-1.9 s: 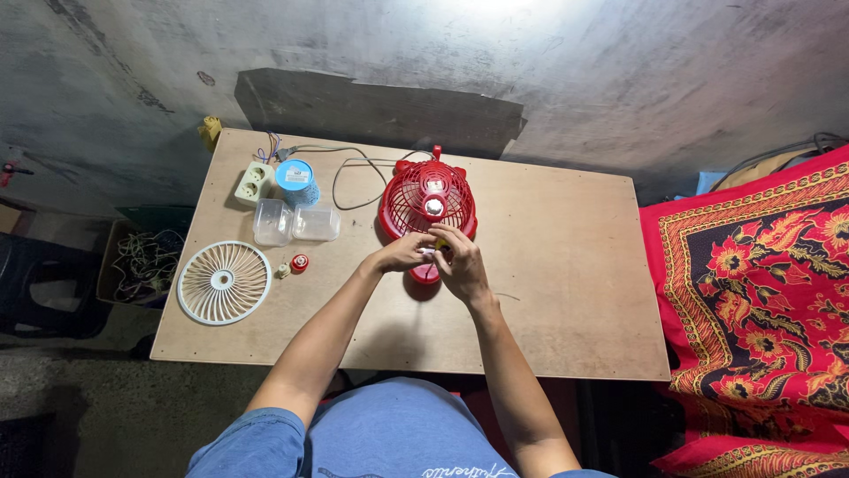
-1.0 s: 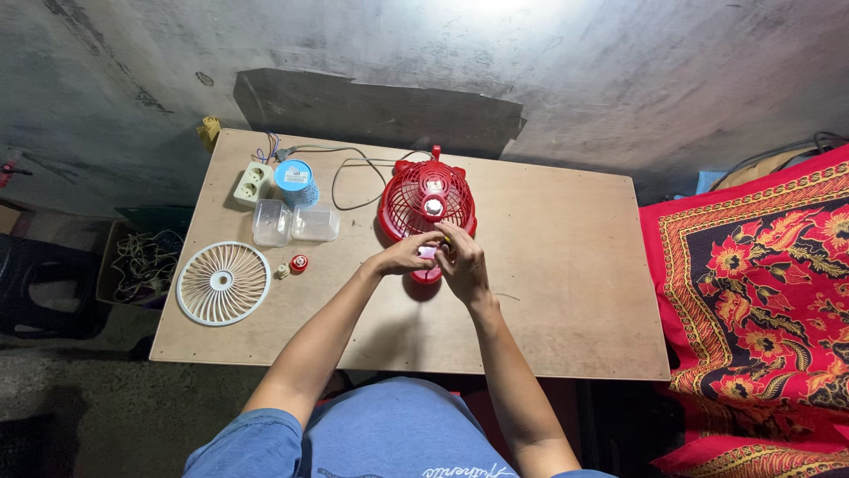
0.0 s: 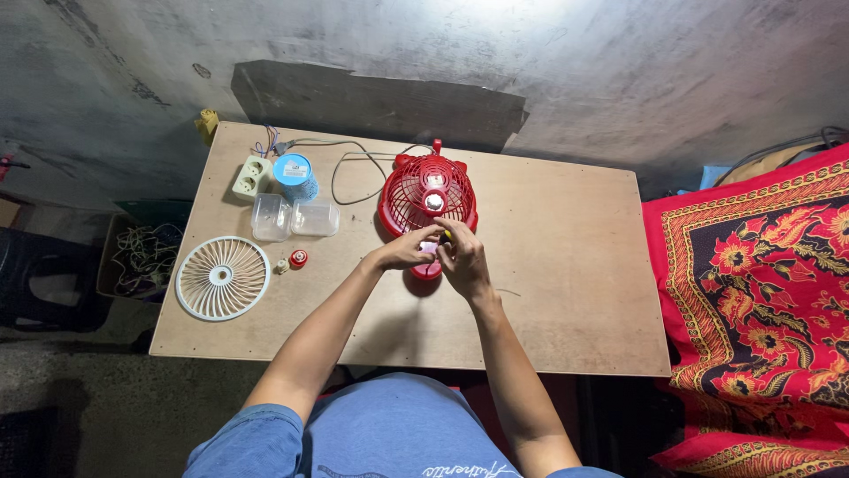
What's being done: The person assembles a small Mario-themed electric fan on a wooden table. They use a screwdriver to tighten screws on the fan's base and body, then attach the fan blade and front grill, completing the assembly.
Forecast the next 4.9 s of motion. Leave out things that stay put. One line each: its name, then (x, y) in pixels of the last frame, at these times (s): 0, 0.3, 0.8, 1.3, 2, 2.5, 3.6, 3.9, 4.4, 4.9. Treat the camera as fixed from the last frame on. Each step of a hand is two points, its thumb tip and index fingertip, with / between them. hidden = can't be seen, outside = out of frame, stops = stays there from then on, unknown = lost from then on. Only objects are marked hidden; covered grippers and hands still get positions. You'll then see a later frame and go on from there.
yellow and black screwdriver: (444, 239) (445, 240) (443, 241) (443, 243) (439, 240) (454, 224) (449, 218) (446, 231) (452, 236) (455, 227)
left hand: (434, 258)/(450, 229) (438, 259)/(446, 249) (443, 260)/(438, 239) (433, 261)/(444, 251) (442, 258)/(430, 241) (429, 261)/(439, 243) (433, 252)/(436, 245) (435, 259)/(436, 244) (441, 249)/(457, 234) (447, 243)/(454, 229)
right hand: (441, 244)/(439, 218) (443, 250)/(441, 218) (439, 242)/(449, 231) (447, 251)/(440, 221) (431, 248)/(442, 223) (454, 230)/(466, 198) (436, 221)/(452, 207) (444, 224)/(454, 217) (453, 247)/(446, 226) (443, 226)/(464, 197)

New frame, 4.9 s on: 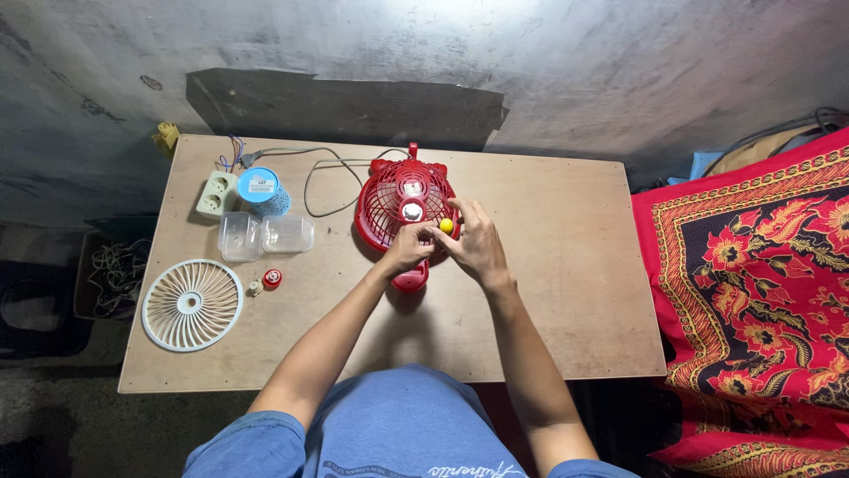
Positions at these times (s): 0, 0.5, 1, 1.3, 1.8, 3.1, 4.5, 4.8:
left hand: (437, 245)/(443, 230) (433, 247)/(445, 208) (435, 243)/(440, 231) (442, 243)/(440, 220) (432, 242)/(451, 229) (444, 241)/(440, 219) (436, 247)/(451, 211) (429, 237)/(446, 221)
right hand: (430, 230)/(449, 199) (440, 227)/(442, 208) (439, 226)/(445, 201) (438, 221)/(448, 214) (440, 235)/(437, 202) (434, 220)/(448, 211) (438, 225)/(434, 205) (436, 230)/(431, 205)

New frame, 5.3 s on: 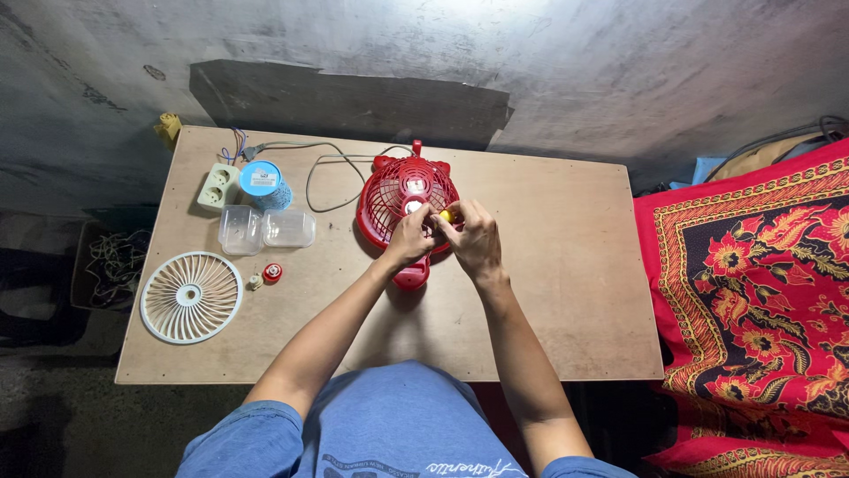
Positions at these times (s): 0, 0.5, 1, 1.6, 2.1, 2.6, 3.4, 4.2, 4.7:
left hand: (439, 235)/(434, 219) (430, 243)/(446, 233) (443, 246)/(440, 219) (437, 245)/(444, 237) (432, 249)/(447, 207) (429, 247)/(442, 233) (431, 247)/(443, 240) (433, 248)/(449, 223) (438, 244)/(444, 228)
right hand: (436, 216)/(448, 211) (437, 235)/(432, 209) (433, 221)/(446, 217) (438, 223)/(446, 207) (437, 234)/(435, 213) (435, 226)/(441, 202) (431, 243)/(426, 215) (435, 236)/(429, 207) (434, 221)/(450, 212)

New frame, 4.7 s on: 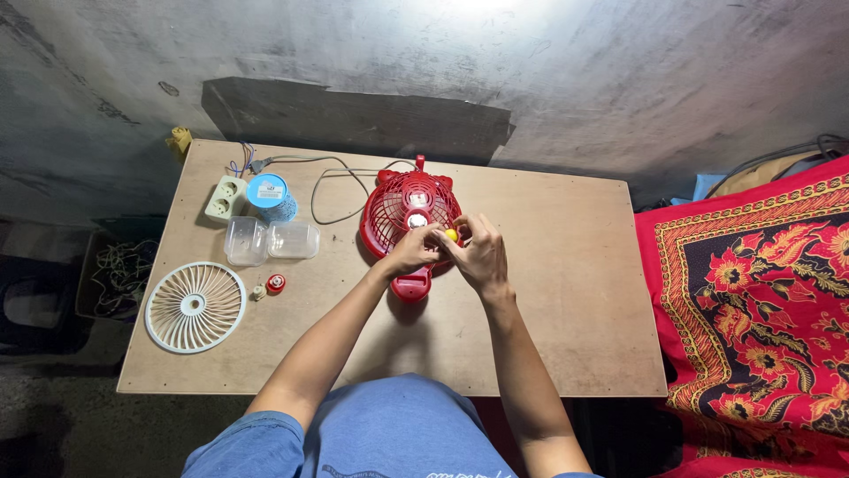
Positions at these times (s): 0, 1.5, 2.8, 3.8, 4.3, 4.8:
right hand: (439, 233)/(455, 225) (438, 252)/(432, 228) (444, 239)/(445, 214) (443, 237)/(446, 216) (440, 241)/(441, 217) (438, 236)/(448, 216)

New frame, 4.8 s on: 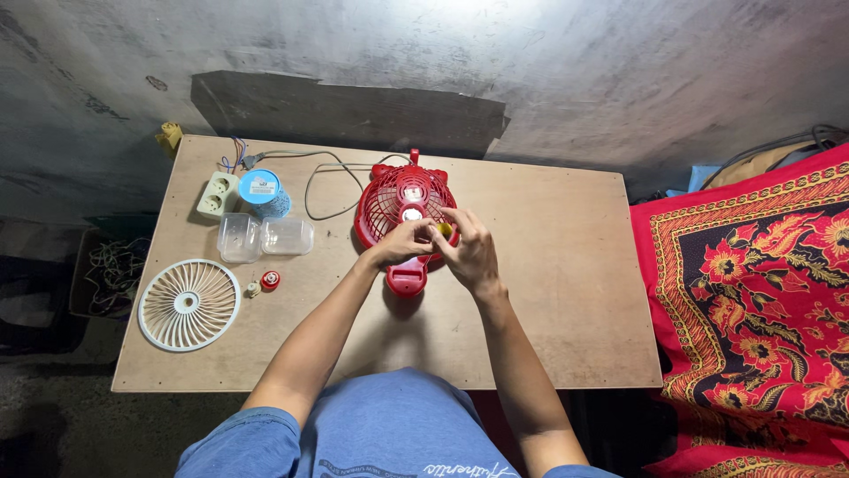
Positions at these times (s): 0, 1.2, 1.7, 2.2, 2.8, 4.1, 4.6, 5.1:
right hand: (433, 231)/(443, 211) (433, 230)/(449, 222) (434, 240)/(425, 221) (431, 229)/(445, 220) (434, 240)/(430, 216) (426, 229)/(445, 217) (430, 237)/(426, 220) (425, 229)/(441, 222)

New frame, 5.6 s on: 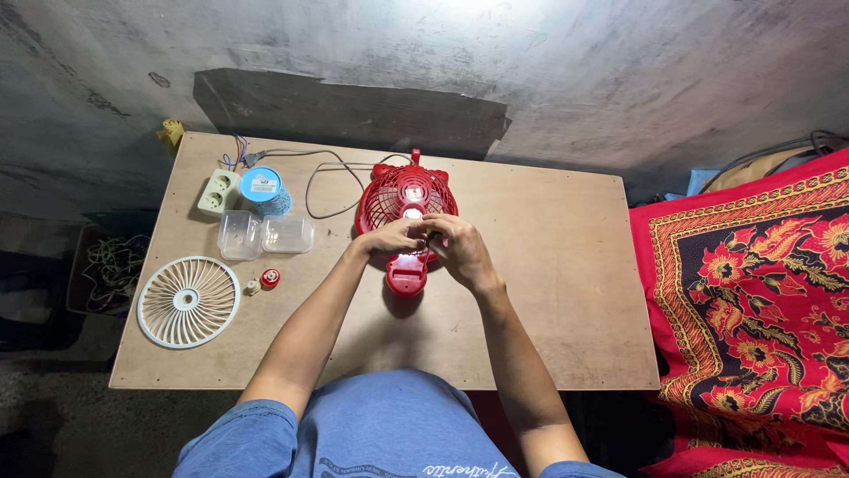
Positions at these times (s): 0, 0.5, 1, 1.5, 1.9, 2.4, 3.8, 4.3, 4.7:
right hand: (426, 239)/(422, 222) (426, 228)/(442, 216) (432, 233)/(425, 219) (424, 231)/(439, 217) (422, 244)/(418, 222) (427, 230)/(438, 207) (428, 227)/(436, 219) (427, 238)/(425, 212) (424, 228)/(439, 222)

